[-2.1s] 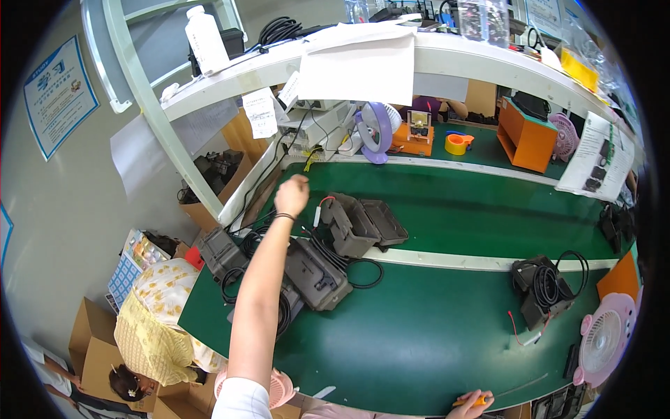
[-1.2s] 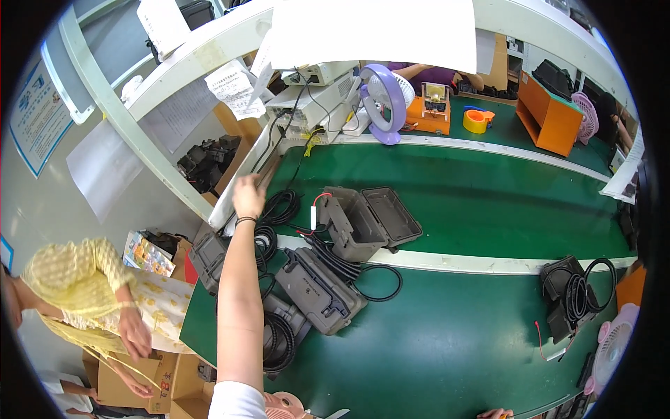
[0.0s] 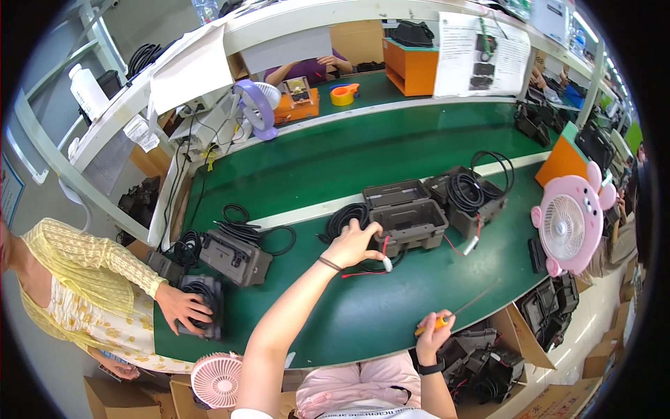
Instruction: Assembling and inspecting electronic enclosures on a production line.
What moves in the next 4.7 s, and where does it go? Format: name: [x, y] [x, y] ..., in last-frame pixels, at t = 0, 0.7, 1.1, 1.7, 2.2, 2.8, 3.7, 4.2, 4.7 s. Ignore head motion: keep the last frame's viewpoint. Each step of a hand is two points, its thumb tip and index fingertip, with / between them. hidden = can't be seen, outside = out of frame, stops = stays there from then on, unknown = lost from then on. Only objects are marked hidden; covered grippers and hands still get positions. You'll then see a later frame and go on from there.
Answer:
gray hinged enclosure with coiled cable: [406, 218] [368, 318] [366, 337] [369, 333] [369, 334] [367, 339] [363, 342] [364, 334] [367, 321]
orange-handled screwdriver: [444, 321] [427, 343] [417, 340] [421, 344] [416, 347] [431, 318] [430, 333] [429, 335] [416, 350]
left hand: [383, 259]/[378, 233] [330, 363]/[333, 350] [320, 373]/[327, 365] [338, 388]/[341, 386] [329, 367]/[313, 337] [365, 384]/[364, 360] [339, 377]/[335, 365] [340, 366]/[335, 353] [342, 343]/[320, 333]
right hand: [433, 312]/[436, 316] [417, 351]/[422, 337] [395, 350]/[411, 339] [397, 352]/[413, 341] [393, 352]/[410, 345] [413, 317]/[423, 317] [403, 325]/[420, 332] [401, 327]/[419, 334] [382, 353]/[409, 346]

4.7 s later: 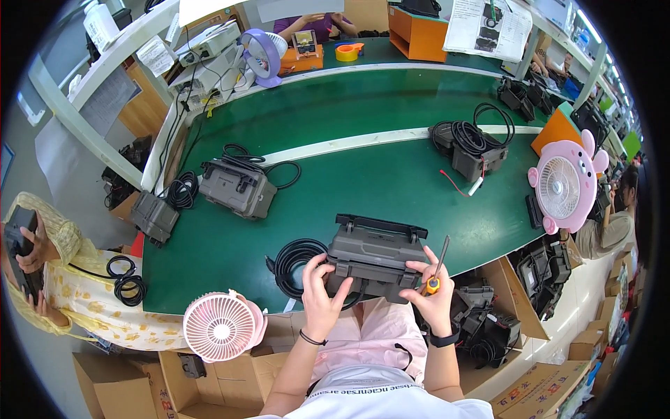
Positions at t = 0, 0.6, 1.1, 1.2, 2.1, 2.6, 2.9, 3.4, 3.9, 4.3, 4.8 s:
gray hinged enclosure with coiled cable: [377, 259] [374, 259] [375, 257] [374, 256] [369, 261] [368, 252] [369, 247] [371, 244] [368, 241] stops
orange-handled screwdriver: [433, 283] [430, 281] [431, 274] [430, 269] [435, 279] [414, 267] [405, 277] [403, 269] stops
left hand: [353, 280]/[330, 267] [348, 275]/[329, 268] [354, 268]/[340, 251] [362, 278]/[341, 247] [355, 289]/[335, 271] [354, 269]/[332, 242] [351, 257]/[333, 238] [346, 246]/[343, 226] [339, 249]/[337, 228] [336, 257]/[333, 235] [328, 255]/[328, 232]
right hand: [398, 287]/[426, 279] [396, 283]/[423, 279] [396, 280]/[424, 274] [396, 276]/[423, 268] [402, 284]/[414, 264] [402, 264]/[407, 241] [398, 272]/[404, 244] [394, 265]/[403, 235] [389, 262]/[398, 235] [388, 261]/[395, 234] [385, 261]/[398, 240]

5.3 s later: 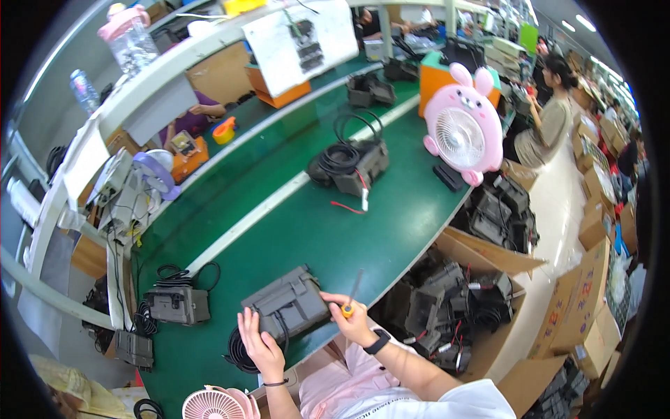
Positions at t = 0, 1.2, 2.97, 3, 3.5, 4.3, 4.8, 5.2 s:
gray hinged enclosure with coiled cable: [287, 304] [295, 301] [278, 286] stops
orange-handled screwdriver: [348, 309] [364, 297] [364, 311] [364, 315] [347, 329] [336, 326] [333, 328] [326, 328]
left hand: [263, 331]/[255, 313] [277, 327]/[264, 311] [256, 286]/[254, 279] [257, 286]/[255, 279] [260, 287]/[253, 278] [273, 283]/[260, 266] [258, 277]/[253, 270] [240, 297]/[241, 285]
right hand: [330, 304]/[326, 297] [347, 295]/[345, 292] [360, 319]/[358, 302] [362, 324]/[358, 306] [355, 338]/[345, 323] [345, 338]/[338, 322] [343, 342]/[335, 324] [337, 342]/[327, 325]

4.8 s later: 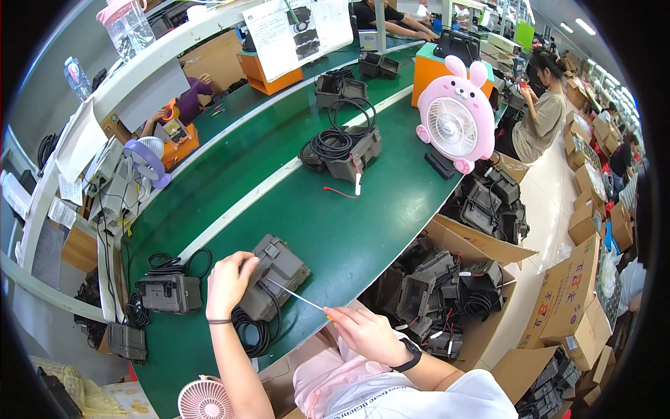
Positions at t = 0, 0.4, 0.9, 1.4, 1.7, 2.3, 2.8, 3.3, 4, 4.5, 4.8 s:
gray hinged enclosure with coiled cable: [272, 275] [269, 275] [261, 276] [237, 270] [237, 269] [252, 271] [261, 275] [270, 274] [268, 276] stops
orange-handled screwdriver: [328, 312] [321, 312] [319, 319] [353, 331] [360, 335] [347, 349] [332, 327] [338, 324] [337, 315] [342, 315] [341, 324]
left hand: [252, 261]/[247, 255] [234, 282]/[233, 270] [224, 280]/[224, 270] [209, 281]/[203, 269] [209, 279]/[203, 269] [225, 283]/[213, 270] [234, 291]/[220, 279] [250, 293]/[233, 282] [259, 295]/[237, 284] stops
right hand: [338, 327]/[330, 308] [332, 326]/[322, 310] [324, 327]/[316, 310] [356, 339]/[348, 324] [363, 344]/[355, 329] [350, 356]/[343, 342] [339, 337]/[332, 323] [343, 331]/[335, 319] [345, 322]/[330, 315] [345, 318]/[333, 303] [343, 328]/[332, 313]

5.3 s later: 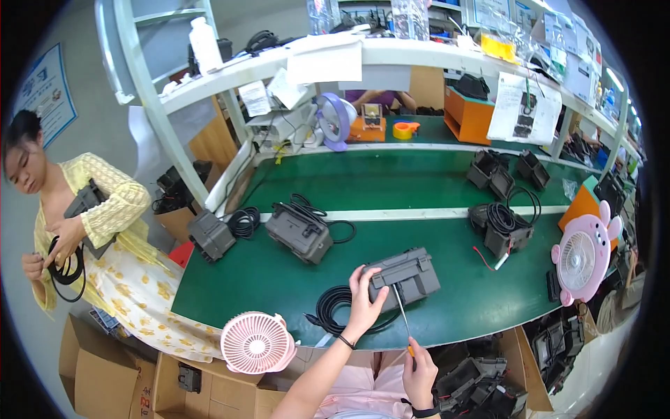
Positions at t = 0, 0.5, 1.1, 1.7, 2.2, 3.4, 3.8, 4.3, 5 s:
gray hinged enclosure with coiled cable: [401, 280] [401, 276] [401, 282] [385, 290] stops
orange-handled screwdriver: [411, 351] [409, 343] [464, 318] [388, 252] [358, 229] [368, 222] [392, 208] [381, 209] [385, 199]
white cloth: hidden hidden hidden [177, 69] [177, 69] [177, 69] [177, 69] [177, 69] [185, 57]
left hand: [387, 288]/[378, 269] [386, 281]/[377, 263] [385, 285]/[376, 267] [402, 295]/[397, 288] [355, 263]/[335, 279] [303, 213]/[304, 229] [194, 88]/[196, 91] [174, 90]/[174, 89] [179, 74]/[181, 72]
right hand: [410, 354]/[412, 339] [411, 344]/[410, 328] [454, 319]/[453, 316] [380, 257]/[381, 255] [353, 229]/[343, 245] [362, 223]/[357, 236] [381, 218]/[383, 222] [369, 219]/[372, 220] [372, 207]/[380, 210]

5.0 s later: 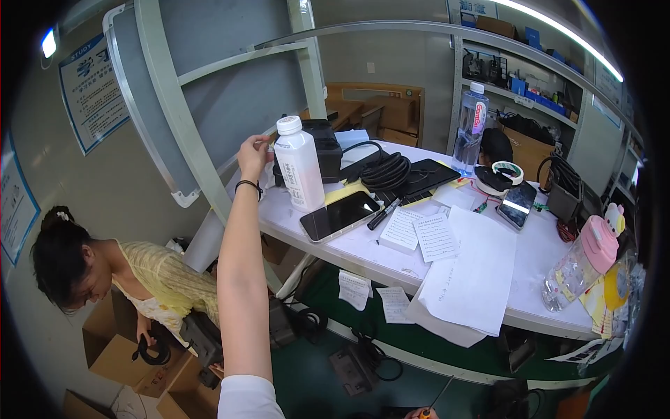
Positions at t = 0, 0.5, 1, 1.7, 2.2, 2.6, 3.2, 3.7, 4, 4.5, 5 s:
gray hinged enclosure with coiled cable: [396, 413] [396, 413] [396, 413] [396, 413] [396, 413] [396, 413] [396, 413] [396, 413] [396, 413] [396, 413] [411, 416]
orange-handled screwdriver: [425, 414] [425, 413] [423, 414] [420, 418] [421, 415] outside outside outside outside outside outside
white cloth: [268, 168] [265, 141] [263, 135] [252, 140] [245, 89] [182, 79] outside outside outside outside outside
left hand: [264, 143]/[266, 140] [252, 122]/[262, 117] [250, 125]/[243, 128] [240, 129]/[251, 130] [224, 85]/[234, 78] [134, 95]/[154, 60] [145, 392]/[139, 339] outside outside outside outside
right hand: [411, 418]/outside [412, 417]/outside [411, 418]/outside outside [408, 417]/[409, 418] outside outside outside outside outside outside

